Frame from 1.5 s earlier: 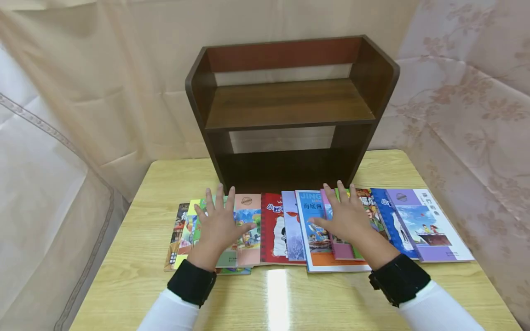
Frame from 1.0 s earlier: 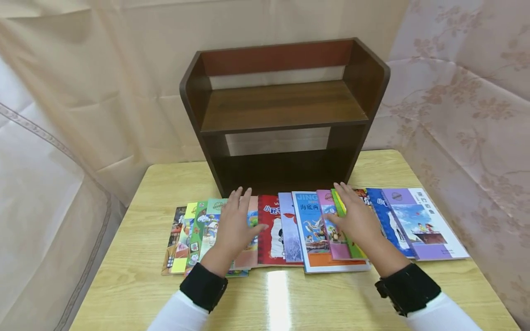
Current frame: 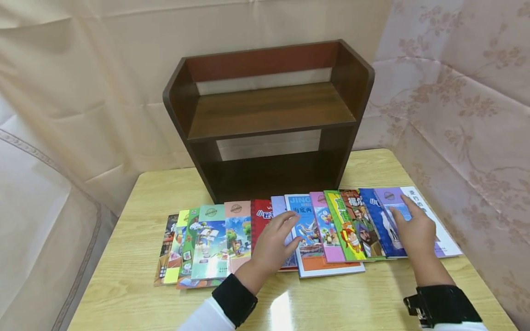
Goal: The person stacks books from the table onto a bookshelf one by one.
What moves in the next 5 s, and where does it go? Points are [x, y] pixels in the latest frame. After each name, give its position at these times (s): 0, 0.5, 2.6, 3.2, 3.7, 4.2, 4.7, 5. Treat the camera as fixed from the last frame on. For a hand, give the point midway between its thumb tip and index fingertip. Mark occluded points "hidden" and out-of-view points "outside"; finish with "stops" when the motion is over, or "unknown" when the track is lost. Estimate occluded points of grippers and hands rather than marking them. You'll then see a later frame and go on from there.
purple and white book: [416, 220] [411, 221] [406, 218] hidden hidden [325, 238] [321, 238] [313, 233]
left hand: [301, 227] [318, 233] [320, 236] [305, 227] [294, 227] [288, 225] [287, 227] [281, 227]
right hand: [398, 201] [430, 212] [424, 227] unknown

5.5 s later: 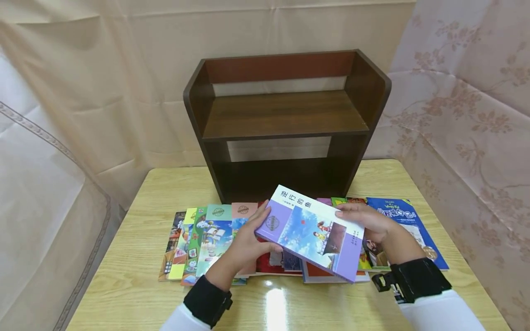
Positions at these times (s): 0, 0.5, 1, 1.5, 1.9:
purple and white book: [311, 233] [303, 212] [295, 186] [285, 166] [283, 150]
left hand: [278, 224] [270, 213] [259, 198] [250, 180] [250, 163]
right hand: [333, 214] [336, 190] [338, 181] [326, 171] [323, 156]

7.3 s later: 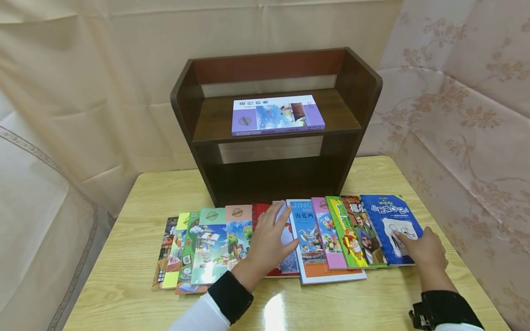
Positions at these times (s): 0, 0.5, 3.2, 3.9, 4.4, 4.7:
blue Wimpy Kid book: [397, 228] [398, 230] [347, 243] [314, 238] [305, 235] [301, 231]
left hand: [296, 223] [305, 227] [294, 232] [282, 231] [275, 230] [271, 228]
right hand: [413, 229] [416, 243] [365, 228] [332, 221] [322, 217] [318, 208]

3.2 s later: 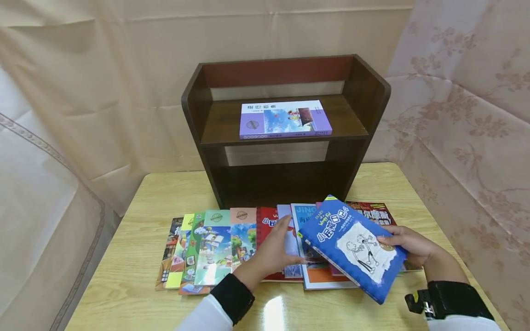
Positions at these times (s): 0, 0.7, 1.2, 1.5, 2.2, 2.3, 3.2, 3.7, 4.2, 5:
blue Wimpy Kid book: [354, 248] [321, 243] [312, 240] [308, 235] [293, 209] [292, 205] [284, 193] [283, 190] stops
left hand: [299, 236] [286, 235] [280, 233] [275, 231] [264, 217] [263, 214] [257, 204] [259, 200] stops
right hand: [371, 234] [337, 226] [327, 222] [323, 213] [321, 190] [320, 190] [313, 199] [310, 198] [307, 198] [304, 196]

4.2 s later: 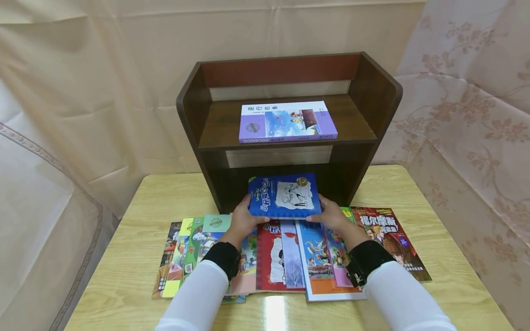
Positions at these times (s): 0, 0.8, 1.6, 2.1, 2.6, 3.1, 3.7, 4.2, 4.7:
left hand: [262, 203] [261, 203] [261, 199] [264, 197] [261, 196] [261, 196] [259, 194] [269, 214] [286, 230]
right hand: [310, 203] [307, 200] [305, 199] [306, 198] [308, 195] [308, 194] [313, 192] [347, 205] [393, 229]

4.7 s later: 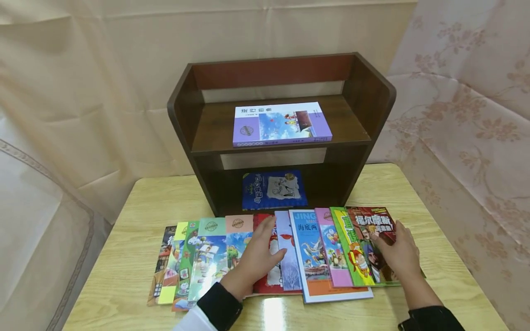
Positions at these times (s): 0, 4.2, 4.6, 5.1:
dark red detective comic book: [383, 242] [340, 250] [317, 247] [302, 250]
left hand: [282, 233] [280, 241] [273, 238] [265, 240]
right hand: [387, 228] [361, 244] [339, 235] [322, 234]

